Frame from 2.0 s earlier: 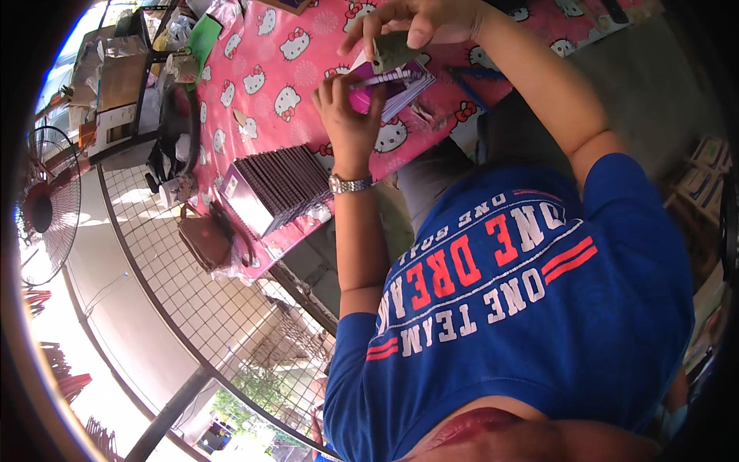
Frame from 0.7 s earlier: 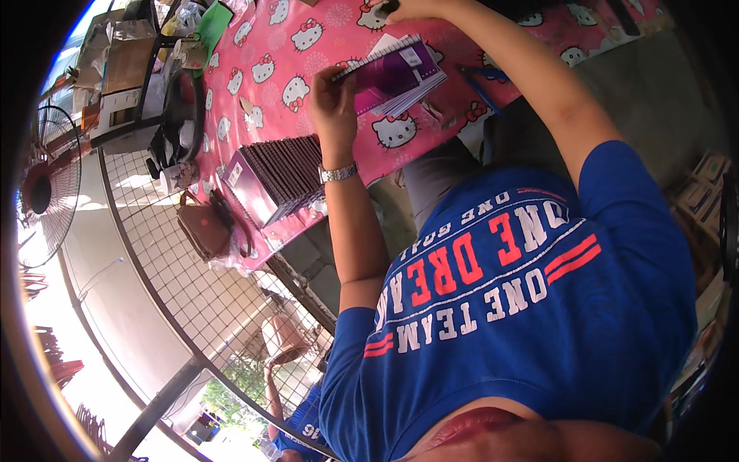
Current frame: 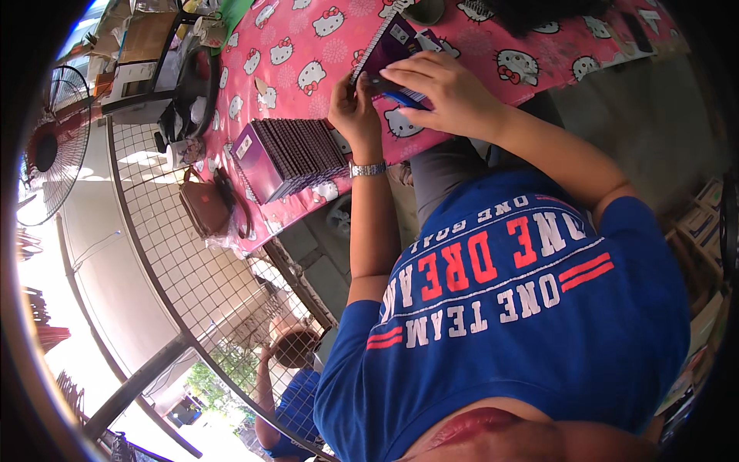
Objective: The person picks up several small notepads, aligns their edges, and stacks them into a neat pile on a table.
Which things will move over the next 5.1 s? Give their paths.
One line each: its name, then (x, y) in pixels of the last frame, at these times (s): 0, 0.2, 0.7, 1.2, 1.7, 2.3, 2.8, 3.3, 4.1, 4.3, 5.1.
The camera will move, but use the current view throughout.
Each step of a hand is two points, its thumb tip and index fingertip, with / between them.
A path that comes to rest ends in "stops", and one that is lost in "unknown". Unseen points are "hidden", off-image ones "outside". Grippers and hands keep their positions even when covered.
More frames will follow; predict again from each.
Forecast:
purple spiral notepad: (385, 51) (387, 49) (235, 177) (252, 158) stops
purple spiral notepad: hidden hidden (395, 71) (395, 71) (395, 71) (392, 60) (410, 64) (412, 62) (415, 63) (416, 60) (401, 66)
blue-handled pliers: (396, 94) (391, 92) (494, 64) (501, 70) stops
dark green rubber pad: (426, 10) (426, 10) (426, 10) (426, 10) (426, 10) (426, 10) (426, 10) (426, 10) (426, 10) (426, 10) (398, 2)
left hand: (363, 78)/(356, 70) (363, 82)/(356, 69) (188, 160)/(196, 151) (253, 165)/(243, 154) (349, 94)/(322, 73) (404, 73)/(405, 53) (386, 61)/(382, 52) (406, 48)/(398, 45) (433, 51)/(416, 52) (428, 57)/(415, 46) (404, 69)/(388, 55)
right hand: (409, 106)/(385, 74) (399, 110)/(382, 79) (488, 68)/(488, 50) (491, 16)/(494, 10) outside (464, 18)/(447, 1) (461, 41)/(440, 23) (434, 43)/(421, 22) (440, 44)/(420, 36) (441, 53)/(428, 41) (408, 8)/(408, 0)

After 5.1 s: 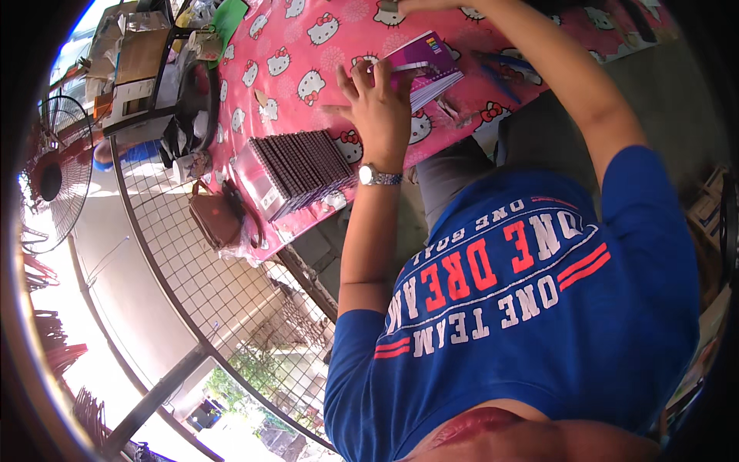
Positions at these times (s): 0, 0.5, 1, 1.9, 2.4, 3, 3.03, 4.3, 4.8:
purple spiral notepad: (398, 73) (414, 74) (407, 72) (402, 64) (398, 60) (304, 101) (277, 120) (259, 183) (259, 183)
blue-handled pliers: (500, 69) (500, 69) (500, 69) (500, 69) (431, 81) (454, 67) (462, 55) (517, 78) (517, 78)
dark green rubber pad: (389, 6) (439, 36) (401, 46) (431, 16) (423, 11) stops
left hand: (401, 77)/(383, 64) (417, 74)/(395, 60) (386, 73)/(375, 62) (363, 78)/(361, 70) (369, 81)/(362, 77) (295, 148)/(280, 145) (276, 166)/(262, 165) (405, 91)/(404, 77) (404, 70)/(398, 58)
right hand: (400, 12)/(398, 3) (452, 30)/(416, 40) (417, 51)/(390, 43) (427, 9)/outside (442, 99)/(428, 59) (443, 86)/(430, 54) (458, 75)/(449, 45) (473, 23)/(463, 10) (438, 48)/(419, 38)

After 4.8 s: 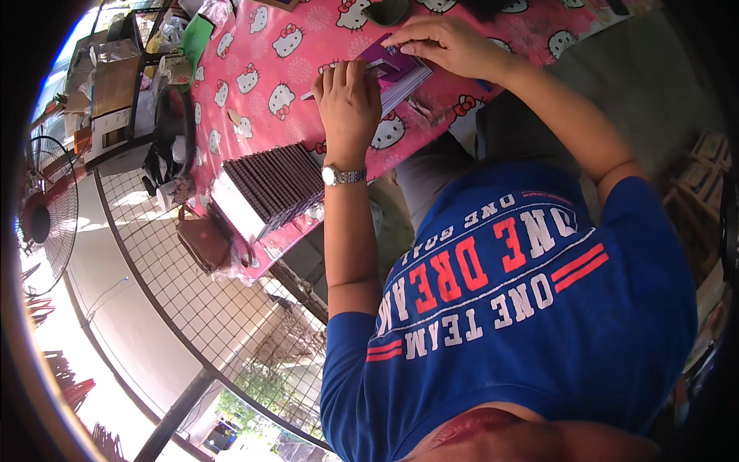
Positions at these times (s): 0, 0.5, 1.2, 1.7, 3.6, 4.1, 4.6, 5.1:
purple spiral notepad: (367, 76) (369, 73) (363, 81) (380, 77) (368, 67) (347, 68) (231, 203) (235, 200)
blue-handled pliers: (483, 82) (483, 82) (483, 82) (483, 82) (457, 64) (377, 130) (466, 69) (476, 64)
dark green rubber pad: (387, 12) (387, 12) (381, 15) (399, 31) (407, 4) stops
left hand: (371, 73)/(365, 61) (374, 70)/(366, 59) (379, 77)/(374, 62) (390, 75)/(368, 64) (333, 91)/(332, 88) (330, 103)/(327, 97) (207, 182)/(201, 174) (221, 192)/(209, 186)
right hand: (404, 47)/(384, 39) (399, 55)/(378, 49) (375, 23)/outside (392, 33)/(376, 43) (456, 80)/(451, 47) (376, 135)/(359, 115) (454, 48)/(451, 28) outside

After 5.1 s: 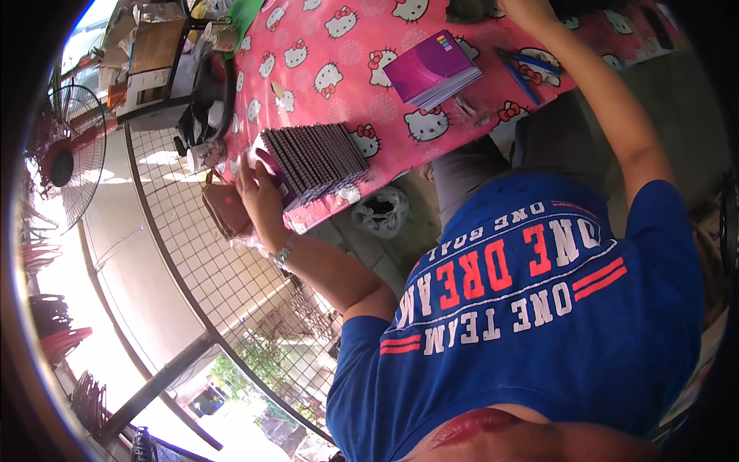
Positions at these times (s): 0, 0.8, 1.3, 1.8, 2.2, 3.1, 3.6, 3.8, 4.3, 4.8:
purple spiral notepad: (428, 67) (419, 68) (423, 65) (417, 76) (422, 79) (424, 72) (423, 76) (426, 68) (424, 59) (410, 57)
blue-handled pliers: (524, 69) (524, 69) (524, 69) (524, 69) (524, 69) (524, 69) (524, 69) (524, 69) (489, 85) (440, 116)
dark green rubber pad: (466, 9) (466, 9) (466, 9) (466, 9) (445, 48) (420, 43) (415, 53) (458, 9) (500, 19) (500, 19)
left hand: (257, 161)/(245, 154) (420, 76)/(419, 58) (431, 71)/(420, 56) (438, 73)/(430, 57) (426, 79)/(409, 65) (403, 76)/(392, 66) (401, 79)/(389, 67) (398, 74)/(388, 65) (386, 77)/(382, 69) (380, 93)/(375, 82)
right hand: (503, 3)/outside (460, 54)/(444, 45) (462, 62)/(442, 51) (442, 28)/(429, 14) (448, 46)/(418, 47) (423, 51)/(406, 53) (419, 53)/(405, 57) (455, 29)/(444, 6) (479, 100)/(475, 60) (434, 117)/(420, 98)

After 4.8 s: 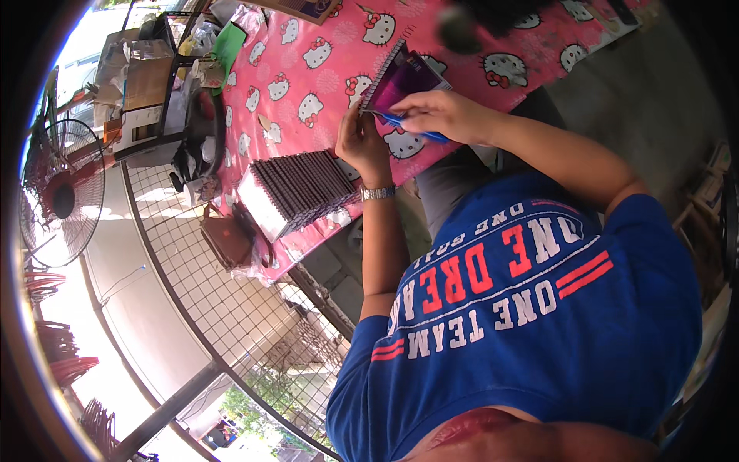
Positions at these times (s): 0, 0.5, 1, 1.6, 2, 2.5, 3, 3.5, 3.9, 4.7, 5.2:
purple spiral notepad: (386, 75) (253, 205) (259, 200) stops
purple spiral notepad: (413, 79) (413, 79) (413, 79) (403, 77) (397, 79) (397, 77) (397, 82) (398, 83) (397, 86) (403, 92) (400, 87)
blue-handled pliers: (406, 125) (499, 80) stops
dark green rubber pad: (458, 31) (458, 31) (458, 31) (458, 31) (458, 31) (458, 31) (453, 27) (449, 24) (433, 17) (431, 59) (407, 50)
left hand: (360, 112)/(354, 102) (250, 237)/(244, 234) (258, 224)/(249, 222) (407, 102)/(412, 89) (400, 79)/(393, 70) (403, 76)/(395, 67) (419, 80)/(410, 62) (417, 82)/(413, 69) (408, 83)/(388, 74) (414, 90)/(393, 78) (405, 90)/(383, 75)
right hand: (411, 130)/(398, 113) (485, 23)/(486, 8) outside (461, 25)/(448, 16) (426, 63)/(411, 57) (427, 70)/(416, 62) (421, 42)/(409, 28) (466, 47)/(458, 40) (434, 34)/(439, 14) (422, 58)/(413, 68) (396, 60)/(395, 65)

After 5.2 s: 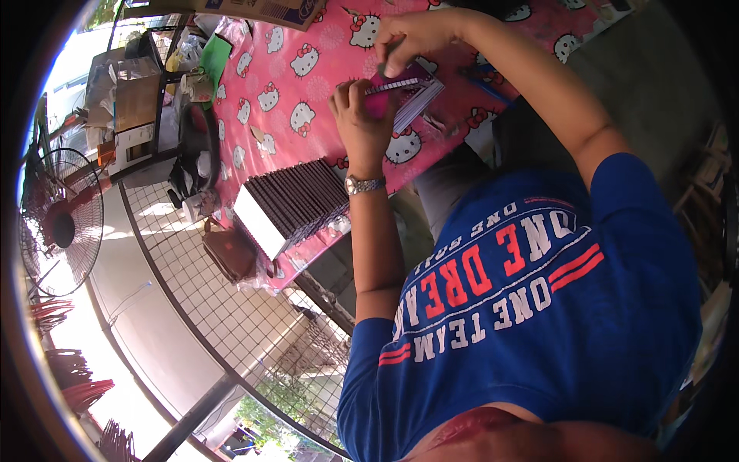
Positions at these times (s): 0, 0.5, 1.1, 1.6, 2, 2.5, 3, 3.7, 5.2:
purple spiral notepad: (388, 94) (382, 92) (380, 80) (359, 82) (245, 256) (254, 220) stops
purple spiral notepad: hidden hidden hidden (391, 88) (391, 88) (391, 88) (390, 82) (382, 90) (390, 107)
blue-handled pliers: (487, 82) (487, 82) (437, 115) (389, 142) (480, 75) (492, 73) stops
dark green rubber pad: (390, 58) (384, 25) (425, 27) (425, 27) (425, 27) (425, 27) (425, 27) (425, 27) (400, 84)
left hand: (394, 96)/(369, 83) (368, 94)/(352, 88) (348, 103)/(342, 95) (346, 119)/(335, 107) (211, 219)/(213, 211) (248, 220)/(238, 209) (407, 108)/(396, 93) (388, 88)/(380, 77) (396, 103)/(377, 93)
right hand: (380, 70)/(381, 73) (380, 56)/(391, 40) (444, 124)/(431, 87) (391, 140)/(379, 119) (480, 62)/(479, 42) outside outside (410, 75)/(395, 53) (416, 79)/(392, 73)

